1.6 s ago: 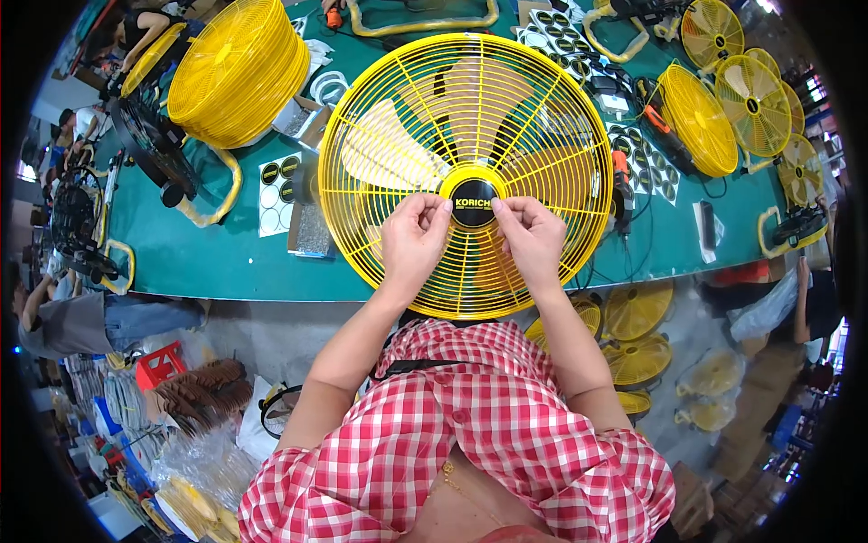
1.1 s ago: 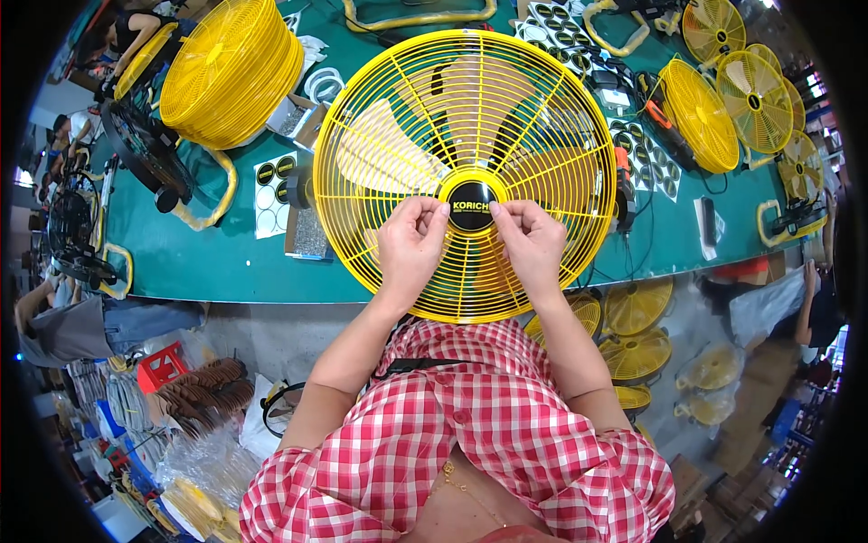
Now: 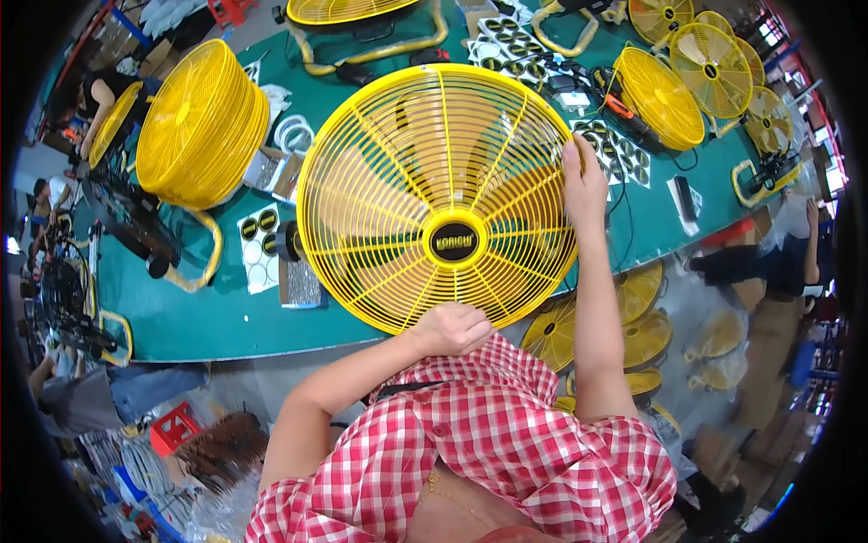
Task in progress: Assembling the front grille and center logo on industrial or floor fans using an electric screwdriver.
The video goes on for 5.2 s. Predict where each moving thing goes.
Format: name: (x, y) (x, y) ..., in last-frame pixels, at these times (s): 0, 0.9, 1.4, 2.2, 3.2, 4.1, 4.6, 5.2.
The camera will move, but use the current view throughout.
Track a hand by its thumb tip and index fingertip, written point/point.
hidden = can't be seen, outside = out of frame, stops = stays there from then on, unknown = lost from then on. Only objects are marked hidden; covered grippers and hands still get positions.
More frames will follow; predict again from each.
yellow and black floor fan: (441, 204) (477, 190) (501, 159) (502, 140) (491, 132) (486, 137) (480, 132) (433, 216)
round black logo sticker: (454, 242) hidden hidden hidden hidden hidden hidden (444, 291)
black battery pack: hidden (507, 113) (490, 104) (516, 15) (461, 80) (449, 95) (441, 98) hidden
left hand: (492, 331)/(476, 332) (442, 106)/(427, 95) (443, 101)/(420, 94) (459, 85)/(414, 93) (459, 88)/(412, 102) (458, 84)/(399, 114) (455, 82)/(407, 104) (457, 96)/(431, 114)
right hand: (569, 146)/(578, 137) (369, 188)/(365, 195) (434, 181)/(425, 159) (415, 105)/(392, 125) (423, 129)/(394, 148) (432, 125)/(390, 146) (461, 141)/(392, 146) (418, 124)/(393, 112)

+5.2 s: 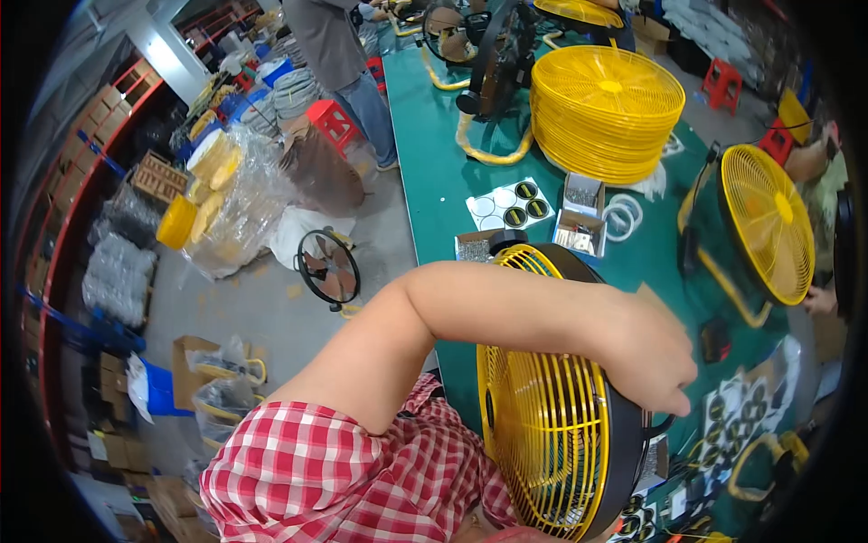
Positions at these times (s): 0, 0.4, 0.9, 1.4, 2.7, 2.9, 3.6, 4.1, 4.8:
yellow and black floor fan: (563, 394) (555, 411) (611, 370) (589, 407) stops
round black logo sticker: (490, 410) (491, 412) (552, 379) hidden (536, 418) stops
yellow and black floor fan: hidden hidden (443, 513) (443, 513) (340, 508) (332, 540) outside outside outside
black power adapter with cord: (556, 518) (556, 518) (556, 518) (556, 518) (415, 490) (471, 520) outside outside outside
left hand: (673, 406)/(657, 380) (670, 418)/(678, 393) (730, 375)/(726, 384) (513, 467)/(529, 474) (389, 492)/(397, 488) (441, 535)/(446, 531) outside outside outside
right hand: (653, 357)/(663, 328) (626, 468)/(643, 455) (388, 540)/(388, 536) (413, 512)/(402, 518) (340, 499)/(342, 502) (327, 537)/(329, 539) outside outside outside

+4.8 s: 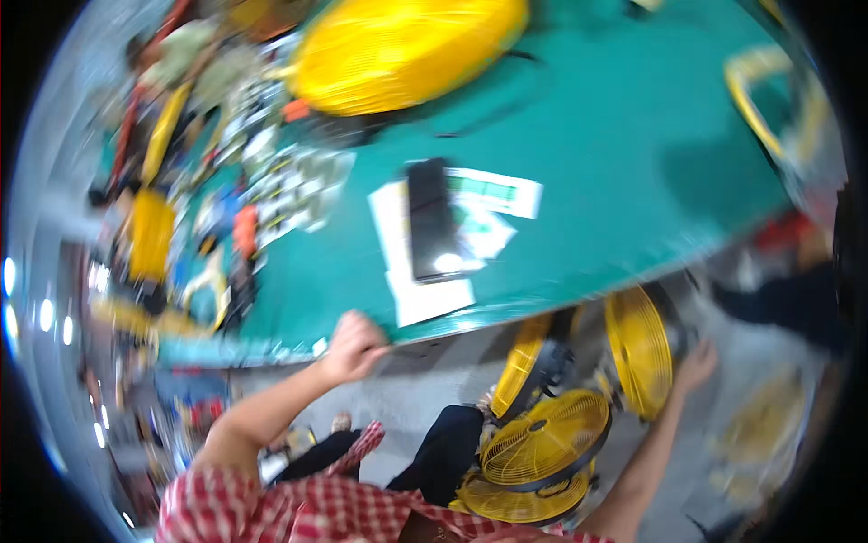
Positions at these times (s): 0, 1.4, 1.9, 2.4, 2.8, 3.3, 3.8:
yellow and black floor fan: (152, 293) (152, 293) (141, 354) (138, 361) (136, 359) (128, 355) (123, 352)
black power adapter with cord: (373, 348) (95, 250) (140, 280) (167, 310) (169, 314) (166, 317) (163, 318)
left hand: (387, 351)/(380, 345) (89, 258)/(91, 250) (132, 292)/(132, 286) (161, 322)/(163, 316) (163, 326)/(165, 320) stops
right hand: (701, 343)/(708, 339) (96, 267)/(103, 242) (104, 337)/(106, 328) (103, 351)/(108, 344) stops

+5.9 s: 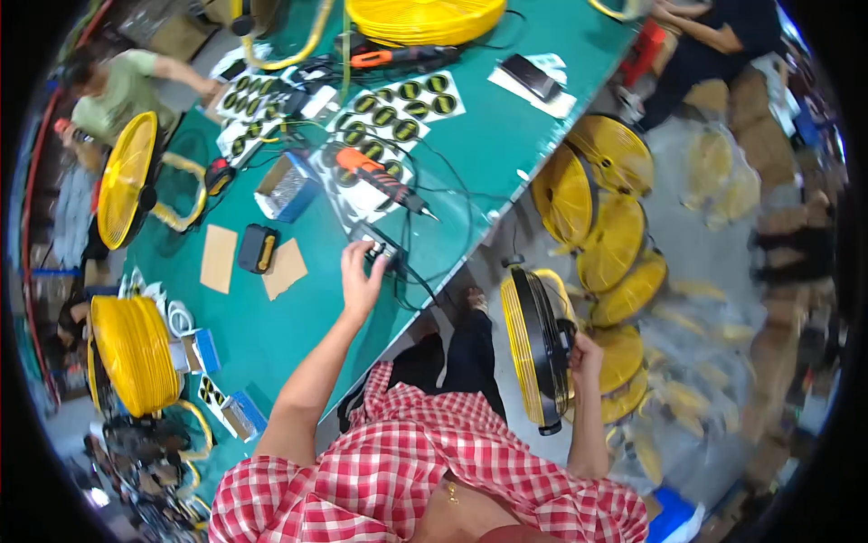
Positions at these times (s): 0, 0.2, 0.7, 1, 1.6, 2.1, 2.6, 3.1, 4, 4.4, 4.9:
yellow and black floor fan: (540, 349) (522, 305) (532, 274) (528, 286) stops
orange and black electric screwdriver: (380, 179) (380, 179) (380, 179) (381, 192) (377, 192) (360, 209) (363, 209) (366, 201) (364, 206) (368, 205) (362, 199)
stack of logo sticker sheets: (391, 129) (391, 129) (391, 129) (391, 129) (390, 133) (391, 148) (389, 164) (364, 161) (404, 166) (430, 117) (430, 107)
left hand: (381, 262)/(373, 247) (381, 247)/(363, 230) (411, 187)/(405, 161) (380, 186)/(369, 178) (397, 187)/(385, 172) (380, 205)/(370, 208) (386, 197)/(378, 199) (409, 181)/(400, 182) (383, 198)/(378, 190) (386, 191)/(375, 182) (398, 168)/(352, 161)
right hand: (579, 334)/(576, 342) (549, 301)/(543, 305) (570, 275)/(565, 281) (580, 265)/(582, 263) (411, 116)/(404, 91) (411, 118)/(409, 88) (404, 131)/(414, 131) (384, 157)/(388, 148) (419, 157)/(425, 131) (446, 106)/(443, 84) (455, 105)/(454, 86)

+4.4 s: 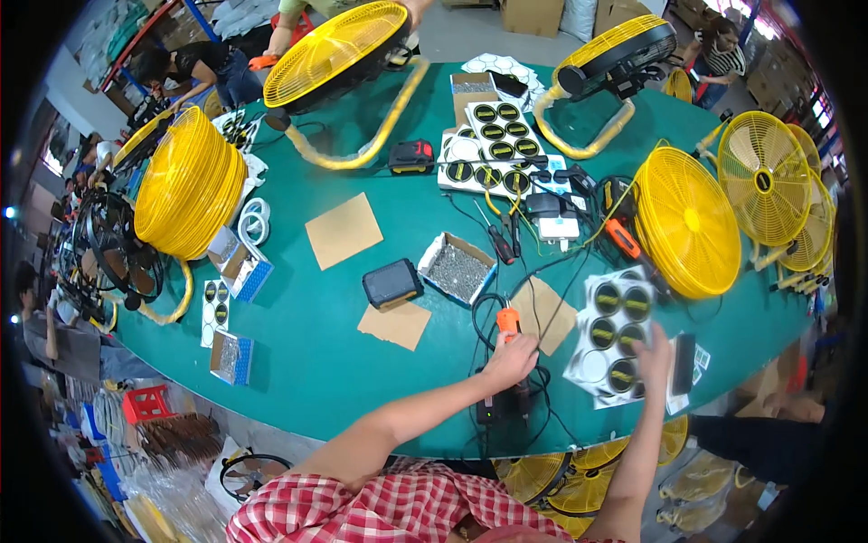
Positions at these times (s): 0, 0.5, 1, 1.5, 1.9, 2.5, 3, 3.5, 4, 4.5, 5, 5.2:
stack of logo sticker sheets: (617, 337) (633, 351) (420, 393) (431, 376) (250, 382) (228, 314) (204, 309) stops
small blue box of screws: (231, 357) (231, 357) (231, 357) (231, 357) (231, 357) (245, 359) (274, 374) (259, 364) (203, 366) stops
black floor fan without front grille: hidden hidden (132, 253) (132, 253) (132, 253) (132, 253) (132, 261) (115, 300) (106, 409) (149, 434) (278, 369) (287, 358)
left hand: (534, 353)/(535, 339) (571, 372)/(547, 324) (398, 391)/(387, 380) (402, 387)/(389, 371) (246, 393)/(240, 377) (226, 317)/(221, 308) (106, 240)/(99, 246) (80, 284)/(81, 284) (62, 379)/(65, 379) unknown
right hand: (635, 345)/(649, 326) (647, 373)/(660, 357) (454, 392)/(457, 383) (442, 386)/(442, 375) (340, 387)/(341, 379) (273, 377)/(269, 374) (299, 401)/(294, 396) (277, 392)/(276, 384) (184, 445)/(164, 410) (237, 488)/(215, 470) (424, 414)/(455, 387) (442, 415)/(462, 390)

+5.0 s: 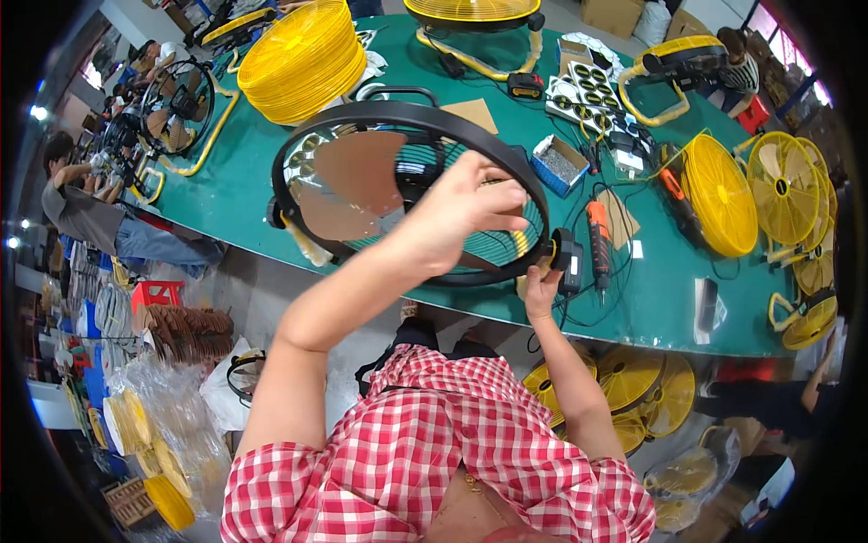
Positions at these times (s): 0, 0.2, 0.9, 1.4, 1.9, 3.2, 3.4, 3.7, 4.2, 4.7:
black floor fan without front grille: (411, 194) (417, 191) (443, 179) (448, 231) (391, 243) (435, 230) stops
yellow front grille: (723, 193) (723, 193) (723, 193) (723, 193) (722, 195) (571, 79) (534, 89) (448, 103) (462, 58) (517, 65)
thin yellow strap: hidden hidden hidden hidden (667, 165) (667, 165) (667, 165) (667, 165) (669, 162) (735, 383)
left hand: (520, 182)/(518, 163) (505, 196)/(511, 178) (321, 114)/(332, 117) (387, 109)/(377, 128) (325, 144)/(321, 142) (396, 91)/(461, 73) (352, 123)/(384, 85) (273, 186)/(288, 142) (233, 215)/(263, 170) (440, 84)/(483, 77)
right hand: (529, 266)/(558, 247) (545, 269)/(564, 249) (559, 166)/(561, 154) (543, 149)/(537, 179) (686, 208)/(690, 211) (737, 187)/(725, 163) (692, 172)/(678, 151) (643, 185)/(624, 183) (645, 186)/(640, 186) (674, 439)/(662, 437)

